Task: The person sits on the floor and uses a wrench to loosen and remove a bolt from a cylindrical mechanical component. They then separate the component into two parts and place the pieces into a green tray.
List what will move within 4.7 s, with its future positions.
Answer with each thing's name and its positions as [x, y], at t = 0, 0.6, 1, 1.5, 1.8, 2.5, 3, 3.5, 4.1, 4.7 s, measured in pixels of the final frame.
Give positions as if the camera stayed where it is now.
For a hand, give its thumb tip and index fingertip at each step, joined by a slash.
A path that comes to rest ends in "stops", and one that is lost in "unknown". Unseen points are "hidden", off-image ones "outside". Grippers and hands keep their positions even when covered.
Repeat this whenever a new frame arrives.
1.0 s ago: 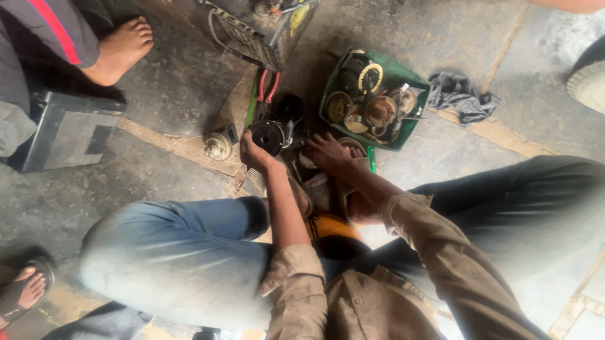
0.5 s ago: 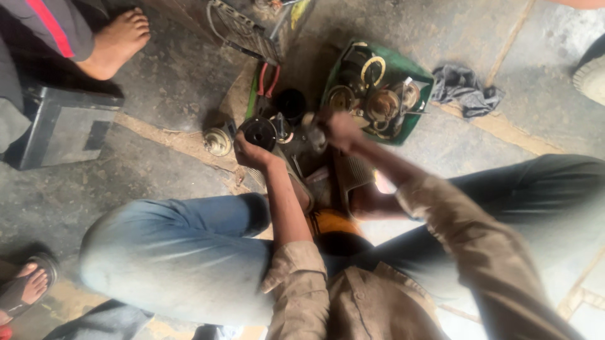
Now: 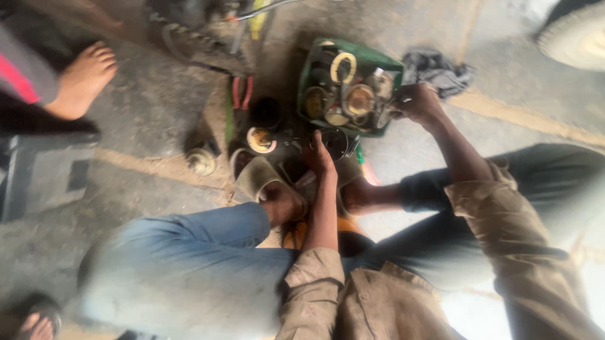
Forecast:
black round horn housing: [335, 144] [361, 148] [363, 149] [366, 148] [380, 156] stops
silver metal disc: [395, 107] [403, 148] [383, 146] [387, 146] hidden hidden hidden hidden hidden hidden
round metal housing with yellow interior: [316, 101] [316, 101] [316, 101] [316, 101] [316, 101] [316, 101] [317, 103] [260, 133] [269, 128] [276, 128]
left hand: [313, 124]/[314, 125] [350, 131]/[343, 133] [352, 131]/[346, 130] [362, 131]/[351, 130] [380, 142]/[374, 135] [335, 126]/[337, 132] [273, 121]/[280, 122] [233, 125]/[247, 122] [244, 120]/[259, 111] [252, 114]/[268, 107]
right hand: [388, 102]/[387, 101] [396, 142]/[409, 139] [383, 140]/[388, 141] [395, 131]/[399, 126] [377, 158]/[376, 152] [382, 163]/[388, 153] [319, 92]/[328, 99] [291, 158]/[290, 148] [285, 165]/[285, 167] [315, 114]/[313, 111]

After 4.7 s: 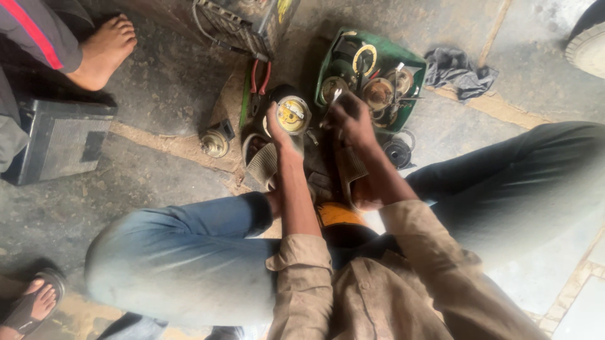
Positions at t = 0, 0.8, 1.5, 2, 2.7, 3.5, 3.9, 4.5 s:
round metal housing with yellow interior: [291, 115] [318, 110] [312, 114] [307, 127] [311, 118] [309, 113] stops
small piece of sandpaper: [336, 96] [322, 102] [313, 112] [310, 121] [316, 110] stops
left hand: [269, 99]/[284, 94] [297, 96]/[307, 92] [293, 100]/[292, 98] [293, 106]/[294, 106] [294, 106]/[297, 100] [290, 94]/[282, 90] [289, 95]/[290, 96] [296, 98]/[300, 103]
right hand: [332, 105]/[330, 102] [331, 124]/[323, 97] [320, 136]/[313, 108] [337, 142]/[313, 127] [322, 130]/[314, 102] [341, 128]/[310, 107] [322, 133]/[313, 97] [320, 124]/[316, 103]

